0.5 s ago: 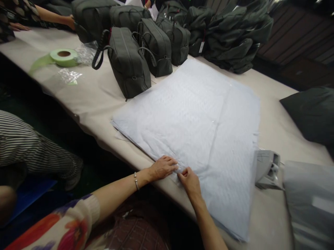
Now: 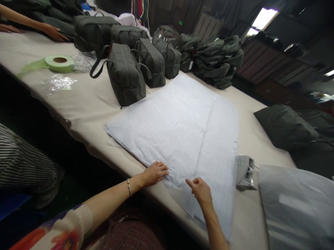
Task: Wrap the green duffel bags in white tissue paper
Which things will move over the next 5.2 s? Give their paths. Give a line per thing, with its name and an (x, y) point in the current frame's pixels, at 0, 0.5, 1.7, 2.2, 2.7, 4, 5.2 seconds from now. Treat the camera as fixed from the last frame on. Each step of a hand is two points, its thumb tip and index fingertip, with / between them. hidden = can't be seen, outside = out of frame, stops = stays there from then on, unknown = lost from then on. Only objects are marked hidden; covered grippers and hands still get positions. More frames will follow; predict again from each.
white tissue paper sheet: (183, 135) (183, 135) (183, 135) (183, 135) (178, 133) (172, 97) (172, 97)

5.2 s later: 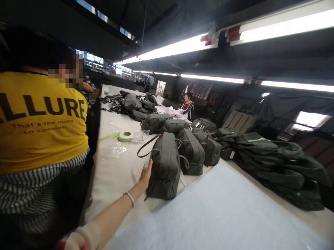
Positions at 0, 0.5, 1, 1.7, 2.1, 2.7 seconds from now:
green duffel bag with white stripes: (164, 165) (164, 165) (166, 167) (186, 235) outside outside
left hand: (152, 159)/(150, 159) (187, 149)/(185, 147) (189, 141)/(186, 140) (240, 99)/(244, 109) outside (314, 181)/(331, 206)

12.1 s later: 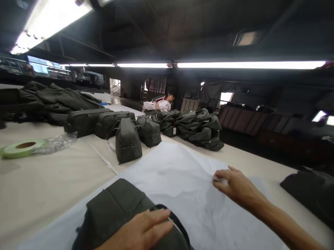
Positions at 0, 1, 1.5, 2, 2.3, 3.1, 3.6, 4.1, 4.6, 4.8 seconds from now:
white tissue paper sheet: (193, 194) outside outside (124, 249) outside outside outside outside outside outside

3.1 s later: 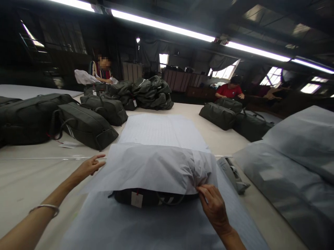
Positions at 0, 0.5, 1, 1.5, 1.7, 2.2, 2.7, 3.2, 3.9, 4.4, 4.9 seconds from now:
white tissue paper sheet: (157, 170) (165, 171) (169, 178) (162, 225) (164, 232) (174, 238) (155, 227) (141, 231) (160, 199) (172, 182) (163, 172)
left hand: (106, 161)/(104, 156) (182, 179)/(191, 163) (179, 189)/(191, 169) (177, 186)/(191, 169) (176, 184)/(189, 167) (175, 181)/(190, 167) (179, 186)/(189, 166) (179, 187)/(191, 170) (177, 187)/(178, 189) (142, 209)/(145, 178) (103, 160)/(102, 164)
right hand: (201, 191)/(197, 189) (203, 201)/(202, 201) (198, 191)/(196, 179) outside outside outside outside outside (209, 164)/(210, 167) (197, 153)/(197, 154) (200, 153)/(200, 154)

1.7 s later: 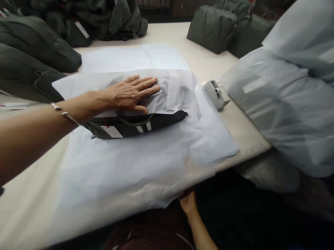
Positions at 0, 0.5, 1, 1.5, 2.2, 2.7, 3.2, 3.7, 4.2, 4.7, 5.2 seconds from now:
white tissue paper sheet: (138, 146) (148, 147) (134, 146) (118, 151) (121, 122) (138, 107) (115, 93) (101, 99) (113, 102) (128, 83) (133, 88)
left hand: (146, 109)/(157, 87) (145, 107)/(159, 87) (149, 109)/(158, 86) (148, 110)/(159, 87) (140, 107)/(143, 109) (50, 125)/(70, 97) outside (136, 55)/(123, 27) (153, 72)/(151, 73) (158, 73)/(157, 71) (162, 64)/(158, 70)
right hand: (193, 183)/(184, 183) (201, 197)/(187, 195) (193, 192)/(184, 186) (191, 209)/(193, 199) (166, 48)/(172, 59) (166, 65)/(167, 67) (171, 66)/(171, 67) (165, 53)/(167, 60) (184, 59)/(197, 51) unknown

